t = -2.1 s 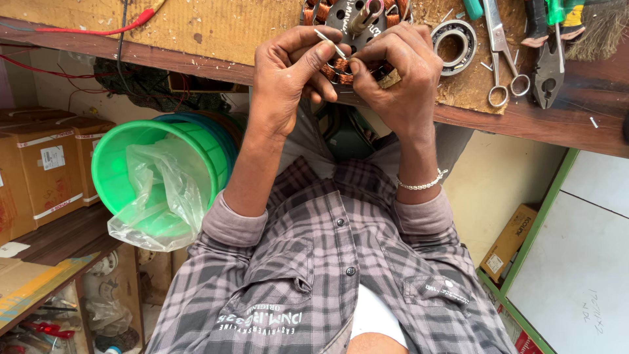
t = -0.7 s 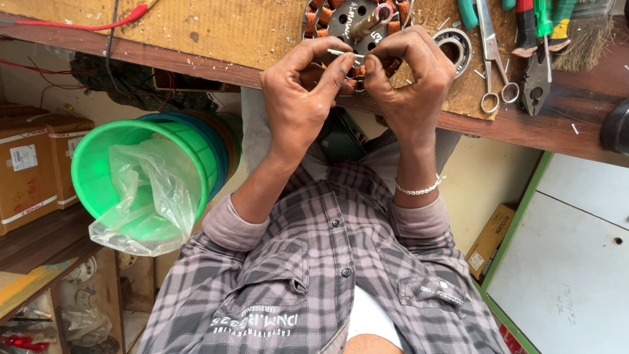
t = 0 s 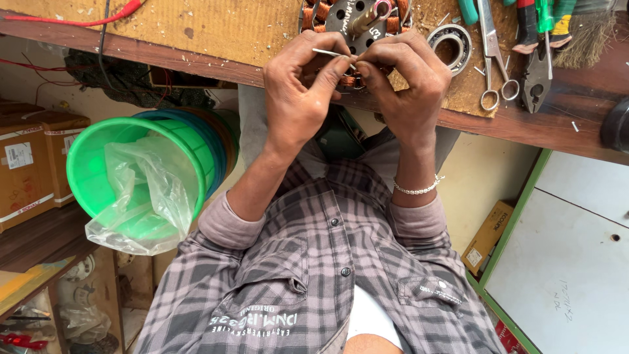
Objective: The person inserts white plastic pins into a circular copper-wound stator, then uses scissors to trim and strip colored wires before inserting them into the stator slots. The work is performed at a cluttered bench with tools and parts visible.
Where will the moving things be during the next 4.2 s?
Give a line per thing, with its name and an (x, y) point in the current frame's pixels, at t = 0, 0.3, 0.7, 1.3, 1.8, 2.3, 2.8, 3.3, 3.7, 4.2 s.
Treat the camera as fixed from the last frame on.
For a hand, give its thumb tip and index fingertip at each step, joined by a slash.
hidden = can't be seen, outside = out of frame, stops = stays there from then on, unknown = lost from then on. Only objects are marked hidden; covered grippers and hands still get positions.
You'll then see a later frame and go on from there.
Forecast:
thin white sleeve pin: (331, 53) (335, 62) (332, 59) (338, 59) (343, 58) (339, 49) (341, 47) (345, 54) (348, 53) (350, 54)
left hand: (348, 58)/(349, 51) (346, 65)/(348, 55) (341, 65)/(343, 55) (349, 64)/(349, 56) (355, 64)/(353, 55) (352, 54)/(356, 49) (354, 56)/(358, 47) (355, 59)/(357, 52) (356, 58)/(357, 52) (361, 59)/(360, 52)
right hand: (357, 60)/(368, 53) (361, 60)/(367, 55) (362, 56)/(373, 52) (357, 62)/(366, 53) (362, 59)/(370, 53) (364, 59)/(375, 44) (357, 57)/(371, 42) (364, 55)/(376, 47) (368, 53)/(382, 46) (364, 55)/(375, 48)

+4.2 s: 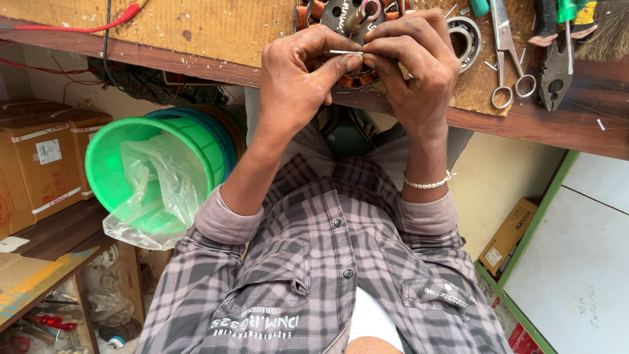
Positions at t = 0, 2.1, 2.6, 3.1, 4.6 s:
left hand: (357, 56)/(356, 50) (389, 49)/(402, 27) (333, 56)/(329, 45) (340, 117)/(340, 109) (321, 46)/(329, 43)
right hand: (360, 52)/(371, 45) (408, 26)/(419, 23) (436, 65)/(432, 58) (419, 107)/(421, 104) (368, 70)/(374, 66)

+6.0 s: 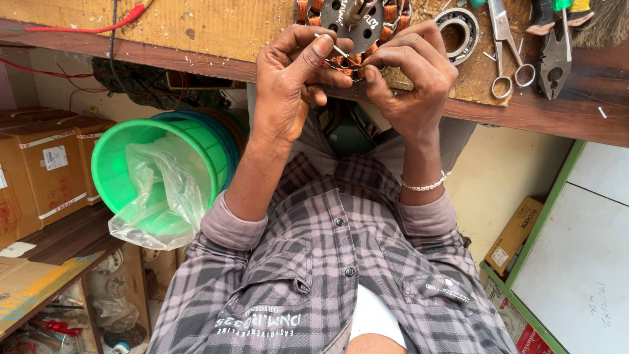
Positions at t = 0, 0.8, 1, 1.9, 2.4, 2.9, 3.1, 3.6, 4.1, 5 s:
thin white sleeve pin: (333, 46) (345, 56) (350, 58) hidden hidden hidden hidden hidden hidden hidden
left hand: (321, 44)/(329, 37) (342, 60)/(349, 48) (348, 63)/(354, 49) (365, 66)/(369, 54) (385, 51)/(385, 39) (387, 55)/(383, 40) (384, 58)/(380, 42) (351, 41)/(336, 7) (363, 14)/outside (315, 109)/(317, 102)
right hand: (367, 66)/(373, 59) (364, 61)/(374, 54) (364, 63)/(375, 52) (366, 62)/(378, 51) (386, 49)/(396, 37) (393, 41)/(403, 37) (387, 46)/(398, 42) (443, 31)/(443, 28) (471, 36)/(459, 35) (359, 40)/(367, 37)

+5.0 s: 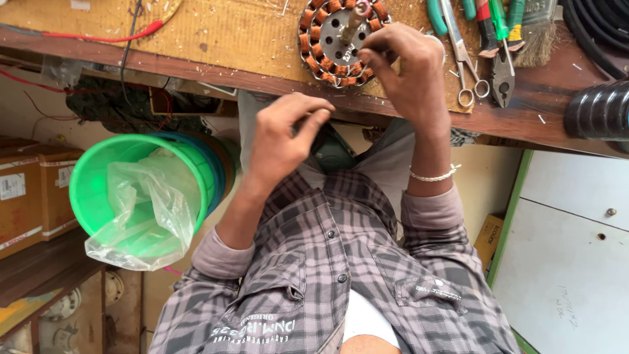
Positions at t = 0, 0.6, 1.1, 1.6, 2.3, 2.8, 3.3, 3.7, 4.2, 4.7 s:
left hand: (325, 107)/(326, 101) (373, 68)/(371, 51) (368, 66)/(369, 33) (376, 65)/(374, 48) (375, 62)/(371, 54) (367, 65)/(366, 53) (352, 65)/(360, 47) (354, 64)/(356, 49) (354, 62)/(353, 48) (350, 60)/(351, 45)
right hand: (361, 51)/(368, 48) (382, 39)/(393, 53) (377, 36)/(382, 57) (394, 35)/(386, 60) (394, 68)/(392, 74) (376, 69)/(378, 59) (386, 50)/(374, 63) (359, 65)/(365, 58) (371, 55)/(370, 41) (384, 48)/(373, 55)

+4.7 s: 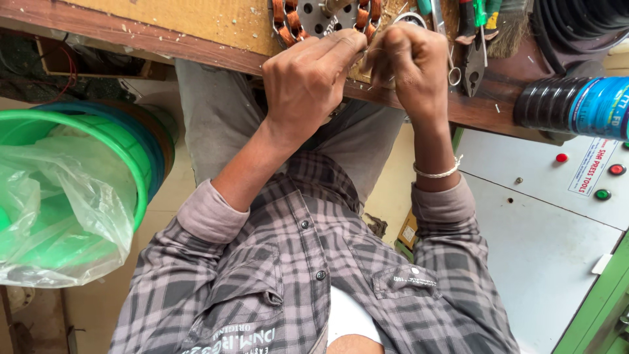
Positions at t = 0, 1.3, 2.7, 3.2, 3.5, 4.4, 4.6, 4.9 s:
left hand: (356, 52)/(361, 36) (358, 59)/(365, 43) (362, 56)/(360, 41) (360, 56)/(358, 42) (357, 63)/(366, 46) (350, 53)/(372, 40) (321, 33)/outside outside
right hand: (390, 39)/(376, 45) (367, 54)/(375, 53) (371, 55)/(372, 52) (399, 33)/(398, 22) (380, 45)/(370, 49) (398, 38)/(398, 43) (402, 22)/(399, 25) outside

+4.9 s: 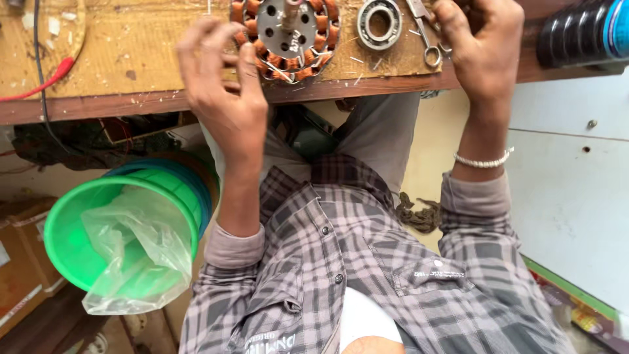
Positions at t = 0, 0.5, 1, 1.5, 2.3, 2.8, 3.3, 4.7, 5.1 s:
round copper-wound stator: (286, 28) (321, 40) (315, 50) stops
steel scissors: (421, 14) (448, 55) (522, 158) (400, 180) (337, 139) (323, 152) (325, 154) (308, 129) (327, 154)
thin white sleeve pin: hidden hidden hidden (279, 65) (279, 65) (279, 65) (279, 65) (261, 108) (264, 109)
left hand: (253, 46)/(243, 31) (272, 22)/outside (319, 84)/(314, 76) (298, 123)/(297, 122) (297, 135)/(297, 139) (297, 139)/(295, 144) (299, 139)/(299, 143) (247, 127)/(251, 129) (245, 125)/(249, 120)
right hand: (439, 2)/(441, 12) (447, 68)/(470, 34) (539, 154)/(533, 150) (389, 180)/(382, 171) (326, 139)/(322, 127) (328, 137)/(320, 128) (322, 138)/(319, 128) (310, 127)/(315, 115) (303, 134)/(308, 123)

